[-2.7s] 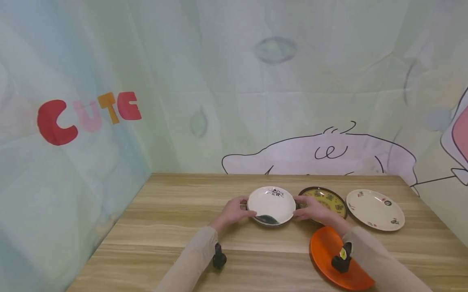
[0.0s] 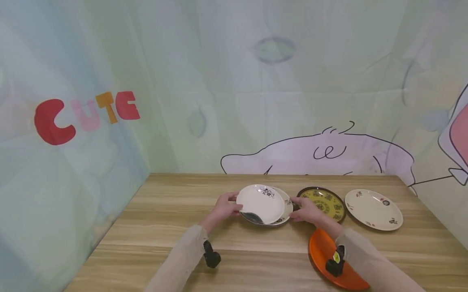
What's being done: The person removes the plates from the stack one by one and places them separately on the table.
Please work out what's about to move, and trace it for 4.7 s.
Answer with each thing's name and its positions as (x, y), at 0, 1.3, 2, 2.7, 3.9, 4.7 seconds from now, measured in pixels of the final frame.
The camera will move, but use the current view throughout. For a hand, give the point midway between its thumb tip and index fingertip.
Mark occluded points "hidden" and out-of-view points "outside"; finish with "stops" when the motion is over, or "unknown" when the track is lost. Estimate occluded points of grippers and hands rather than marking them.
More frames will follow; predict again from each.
white plate with dark green patch: (260, 204) (224, 195) (219, 200) (221, 205) stops
left hand: (233, 199) (197, 193) (192, 200) (195, 205) (192, 205) (222, 195)

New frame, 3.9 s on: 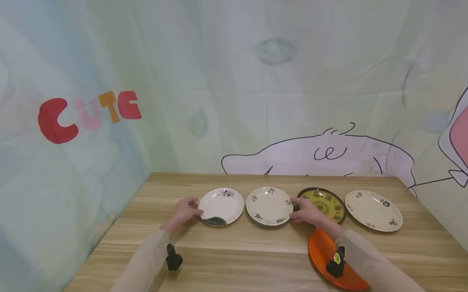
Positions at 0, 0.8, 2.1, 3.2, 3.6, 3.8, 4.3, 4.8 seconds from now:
left hand: (193, 205) (223, 195) (238, 201) (240, 201) (241, 201) (241, 201) (241, 200) (238, 198)

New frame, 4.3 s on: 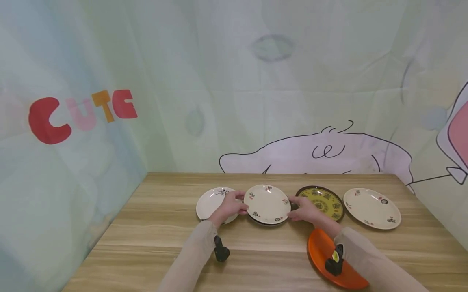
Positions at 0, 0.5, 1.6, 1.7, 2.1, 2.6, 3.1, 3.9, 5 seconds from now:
round cream plate with small motifs: (267, 204) (264, 203) (241, 192) (239, 192) (225, 195) (205, 199) (185, 196) (174, 200) (173, 205)
left hand: (239, 199) (236, 197) (214, 190) (212, 190) (197, 194) (178, 201) (158, 202) (147, 207) (147, 213)

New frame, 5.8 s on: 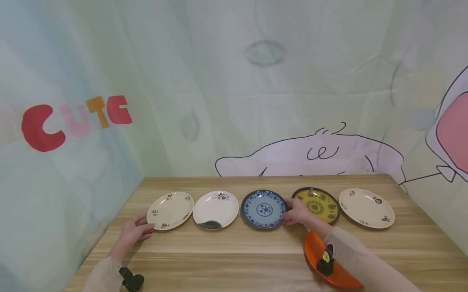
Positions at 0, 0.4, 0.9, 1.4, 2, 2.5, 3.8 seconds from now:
blue floral patterned plate: (264, 209) (264, 209) (265, 209) (257, 213) (230, 235) (217, 250) (206, 260)
right hand: (274, 208) (274, 207) (276, 206) (268, 210) (245, 228) (232, 240) (222, 248)

